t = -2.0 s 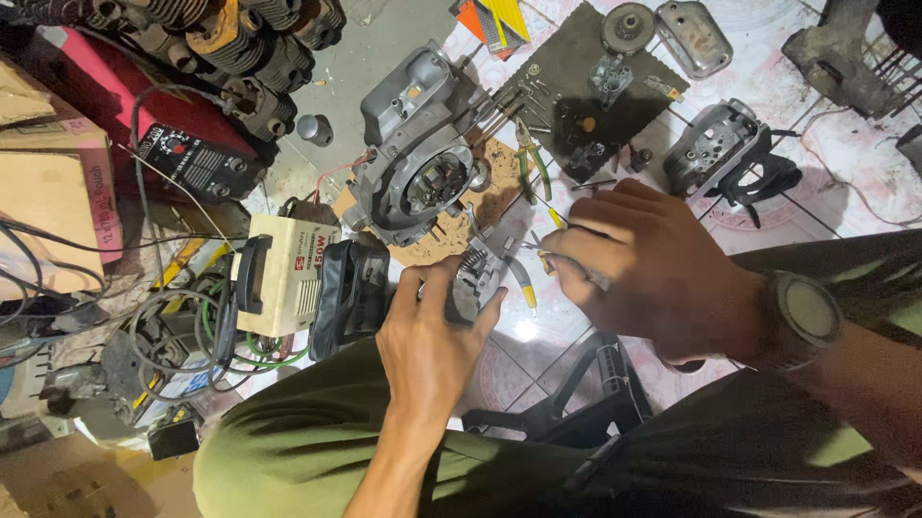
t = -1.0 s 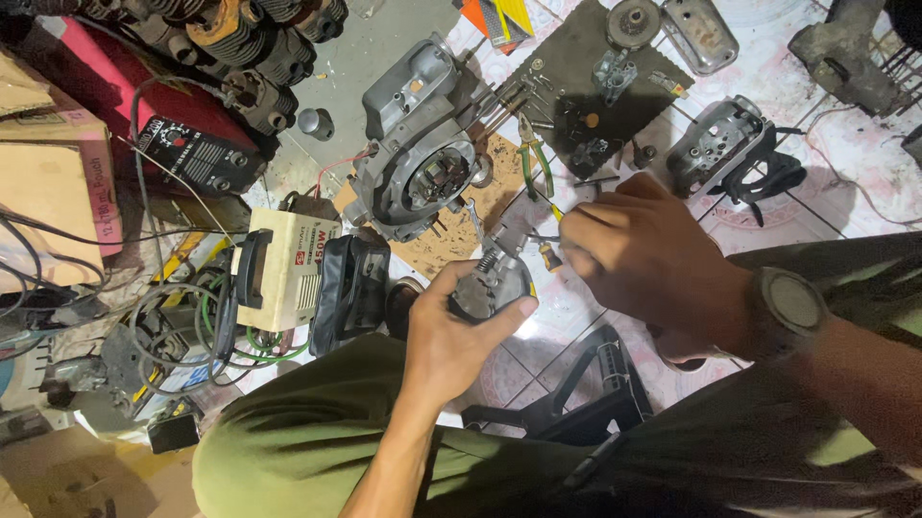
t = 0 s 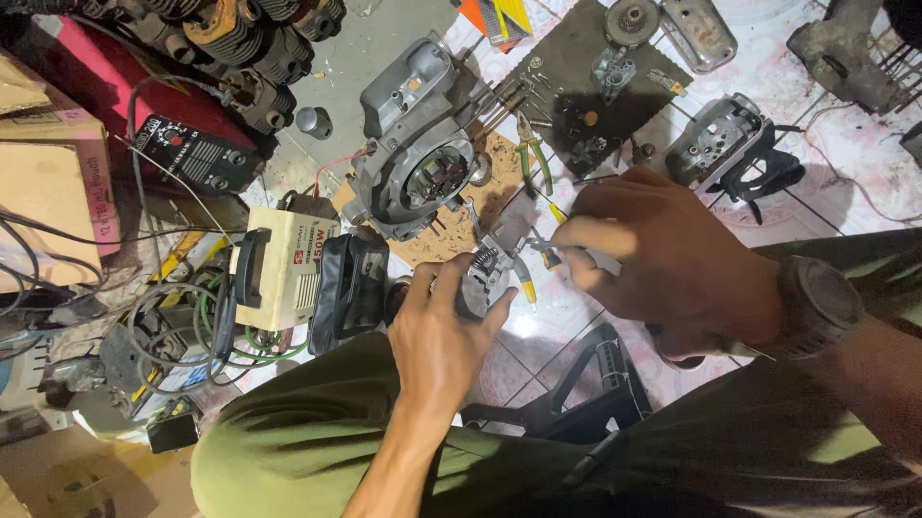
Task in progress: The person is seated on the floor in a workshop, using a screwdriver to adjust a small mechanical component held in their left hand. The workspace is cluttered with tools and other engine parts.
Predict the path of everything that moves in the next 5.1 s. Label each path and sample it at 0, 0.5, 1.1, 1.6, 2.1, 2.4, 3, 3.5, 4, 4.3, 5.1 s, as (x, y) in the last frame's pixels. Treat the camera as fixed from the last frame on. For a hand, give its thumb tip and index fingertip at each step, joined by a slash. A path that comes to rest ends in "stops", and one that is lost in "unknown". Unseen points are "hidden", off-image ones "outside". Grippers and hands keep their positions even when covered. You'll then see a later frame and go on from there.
round metal engine cover with spring: (487, 279) (488, 280) (493, 284) (517, 294) (481, 284) (481, 282) (486, 278) (480, 281) (481, 283) (507, 293) (484, 280)
small silver wrench: (571, 250) (561, 255) (568, 244) (572, 244) (571, 212) (580, 239) (573, 252) (566, 248) (564, 238) (569, 242) (574, 219)
left hand: (509, 292)/(469, 257) (506, 291)/(473, 270) (531, 308)/(486, 275) (550, 328)/(526, 295) (523, 302)/(477, 267) (515, 294)/(470, 260) (508, 286)/(470, 260) (508, 289)/(467, 254) (521, 302)/(473, 264) (546, 324)/(508, 286) (518, 292)/(470, 257)
right hand: (572, 252)/(568, 251) (559, 258)/(558, 252) (563, 240)/(575, 239) (572, 229)/(563, 231) (573, 215)/(575, 217) (564, 236)/(571, 236) (563, 257)/(558, 253) (556, 249)/(561, 253) (558, 237)/(572, 244) (559, 238)/(561, 231) (571, 219)/(573, 218)

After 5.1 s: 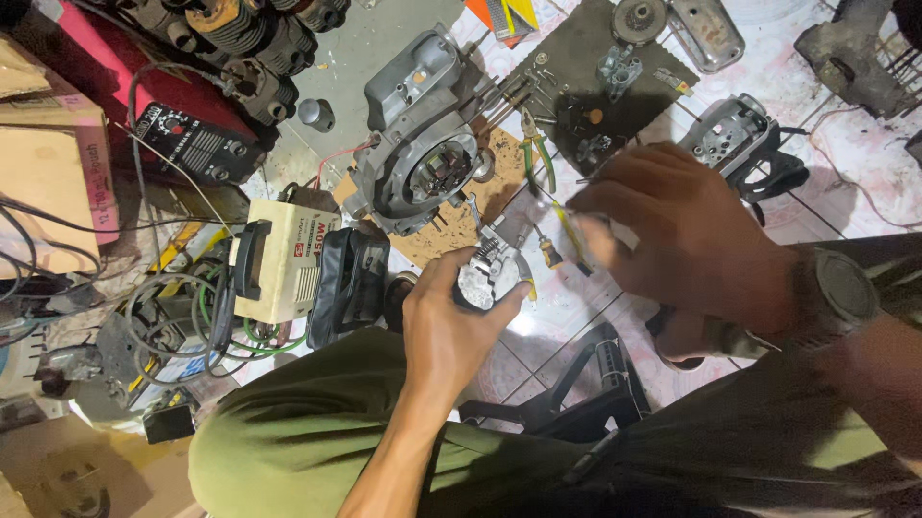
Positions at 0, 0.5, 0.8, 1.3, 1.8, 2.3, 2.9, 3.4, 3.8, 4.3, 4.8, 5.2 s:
round metal engine cover with spring: (488, 275) (494, 273) (497, 272) (490, 272) (506, 282) (504, 283) (484, 275) (496, 275) (502, 271) (497, 274) (498, 283) (505, 282)
small silver wrench: (583, 214) (578, 242) (574, 244) (568, 240) (569, 236) (591, 213) (583, 236) (575, 252) (571, 251) (569, 247) (574, 239) (586, 218)
left hand: (523, 288)/(475, 252) (517, 283)/(477, 252) (515, 283)/(479, 259) (514, 281)/(473, 249) (544, 304)/(503, 271) (544, 308)/(503, 276) (515, 285)/(470, 251) (515, 286)/(480, 263) (517, 286)/(488, 253) (518, 283)/(476, 270) (539, 305)/(495, 268) (544, 308)/(506, 274)
right hand: (580, 214)/(582, 213) (567, 243)/(567, 243) (570, 249)/(564, 239) (570, 242)/(578, 247) (572, 237)/(575, 226) (579, 212)/(585, 214) (575, 242)/(566, 232) (577, 256)/(570, 245) (573, 255)/(589, 255) (575, 258)/(577, 253) (581, 245)/(577, 239) (580, 212)/(564, 210)

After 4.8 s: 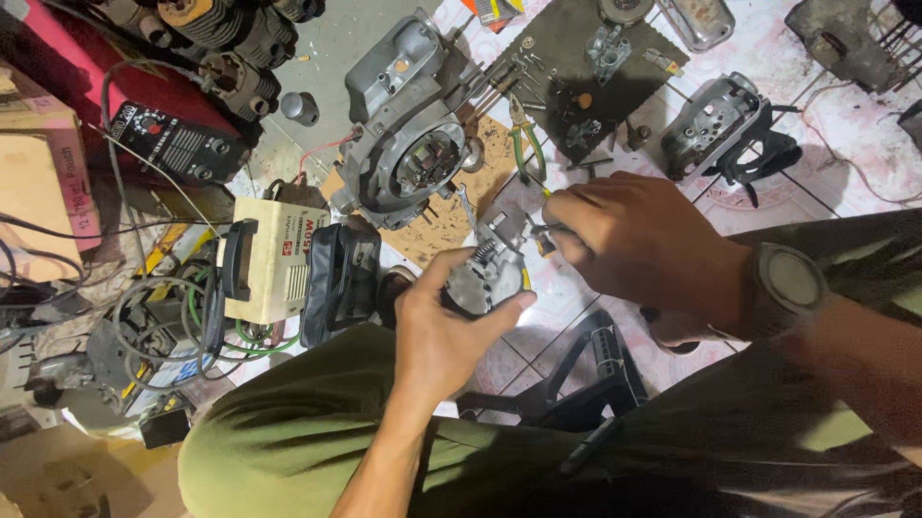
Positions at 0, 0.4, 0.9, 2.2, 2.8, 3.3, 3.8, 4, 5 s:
round metal engine cover with spring: (484, 278) (491, 277) (467, 270) (470, 270) (491, 278) (468, 271) (476, 266) (473, 267) (493, 279)
small silver wrench: (560, 230) (572, 208) (568, 215) (554, 235) (563, 226) (568, 195) (563, 229) (560, 229) (578, 203)
left hand: (527, 299)/(481, 263) (532, 302)/(492, 268) (504, 280)/(453, 249) (504, 279)/(458, 245) (531, 303)/(496, 269) (507, 280)/(457, 250) (495, 278)/(454, 245) (500, 278)/(455, 244) (525, 309)/(502, 273)
right hand: (568, 236)/(564, 230) (566, 202)/(549, 200) (562, 226)/(568, 218) (546, 248)/(556, 248) (552, 217)/(546, 212) (561, 198)/(576, 196) (554, 232)/(554, 232) (549, 236)/(552, 226) (572, 193)/(577, 199)

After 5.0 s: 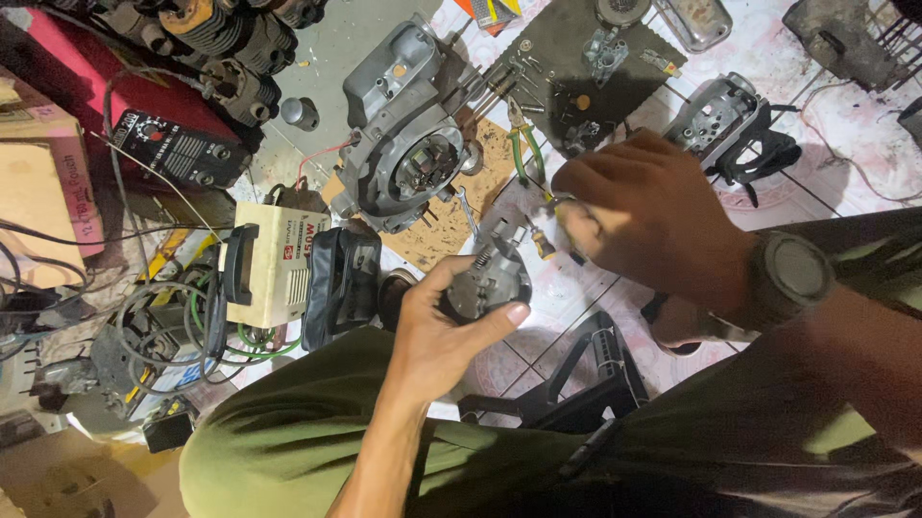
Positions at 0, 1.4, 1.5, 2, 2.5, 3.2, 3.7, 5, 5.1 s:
round metal engine cover with spring: (488, 282) (498, 286) (505, 291) (466, 279) (471, 277) (480, 275) (506, 290) (483, 271) (484, 271)
small silver wrench: (572, 206) (557, 234) (558, 235) (563, 200) (564, 231) (559, 245) stops
left hand: (521, 312)/(498, 276) (529, 315)/(508, 286) (536, 322)/(515, 284) (510, 293)/(463, 263) (505, 285)/(457, 253) (508, 284)/(461, 252) (538, 320)/(511, 280) (499, 277)/(464, 251) (504, 280)/(464, 260)
right hand: (566, 196)/(571, 203) (543, 228)/(543, 217) (561, 221)/(545, 218) (558, 197)/(565, 196) (553, 222)/(556, 227) (556, 230)/(562, 246) (561, 232)/(556, 229) (557, 240)/(539, 222) (562, 237)/(545, 231)

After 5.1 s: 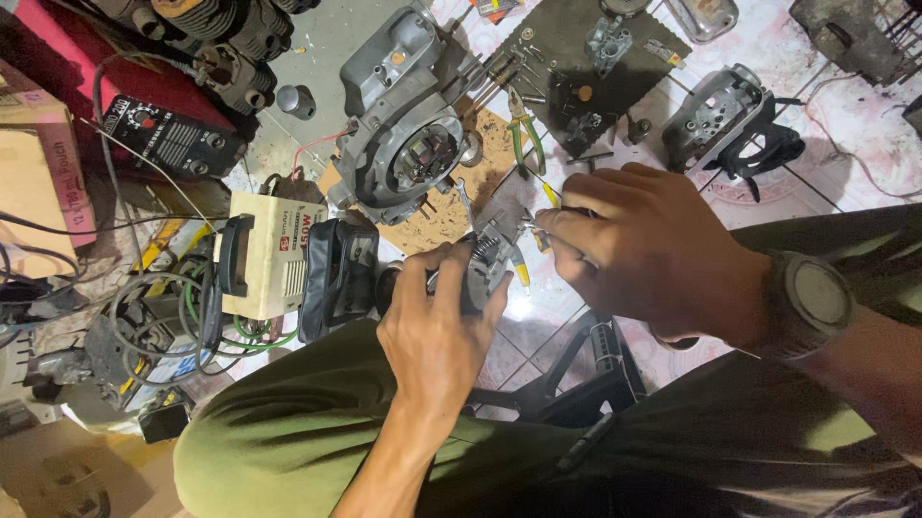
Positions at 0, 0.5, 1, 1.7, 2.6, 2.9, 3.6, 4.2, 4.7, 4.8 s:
round metal engine cover with spring: (486, 266) (485, 273) (509, 300) (474, 276) (474, 271) (481, 273) (506, 302) (486, 287) stops
small silver wrench: (562, 239) (554, 230) (550, 234) (569, 204) (555, 227) (553, 228) (554, 227) (562, 232) (559, 242) (559, 243)
left hand: (506, 276)/(465, 256) (524, 294)/(492, 269) (507, 306)/(521, 278) (514, 290)/(466, 250) (514, 283)/(466, 251) (520, 290)/(488, 270) (504, 313)/(499, 271) (518, 321)/(501, 279) (524, 321)/(485, 266) (524, 321)/(484, 266)
right hand: (567, 232)/(549, 226) (559, 225)/(528, 207) (559, 226)/(520, 211) (566, 213)/(556, 203) (582, 232)/(523, 190) (557, 230)/(520, 202) (547, 259)/(561, 233) (553, 253)/(529, 236) (551, 261)/(537, 236) (549, 255)/(549, 242)

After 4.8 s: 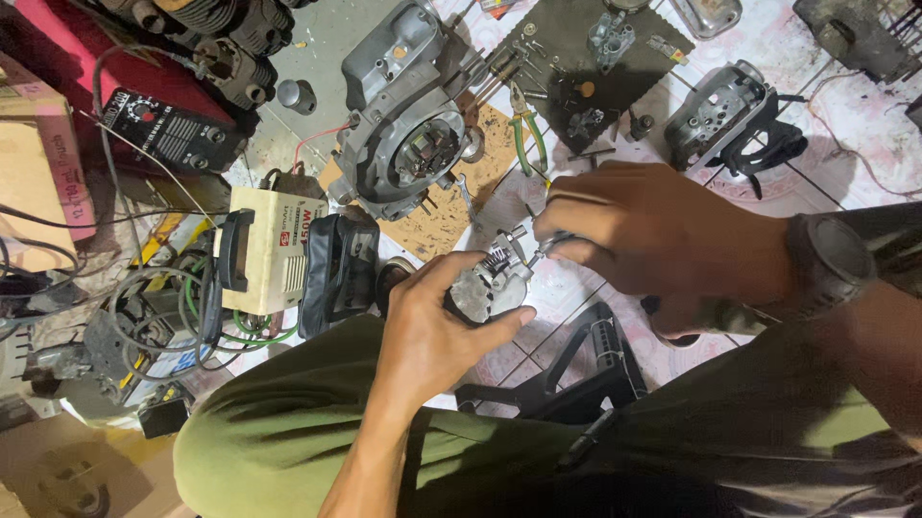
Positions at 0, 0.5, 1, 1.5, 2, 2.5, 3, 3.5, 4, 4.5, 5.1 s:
small silver wrench: (562, 237) (557, 251) (564, 255) (554, 258) (561, 249) (561, 244) (555, 245) (566, 256) (559, 255) (556, 254) (561, 246)
left hand: (526, 315)/(487, 261) (523, 320)/(486, 263) (521, 321)/(485, 265) (514, 309)/(483, 261) (511, 304)/(480, 260) stops
right hand: (552, 249)/(552, 236) (564, 269)/(567, 259) (566, 273)/(550, 266) (636, 281)/(565, 265) (598, 269)/(574, 254) (559, 254)/(540, 242) (560, 257)/(548, 238) (562, 276)/(578, 270) (562, 272)/(534, 246) (557, 260)/(555, 251) (558, 255)/(538, 242)

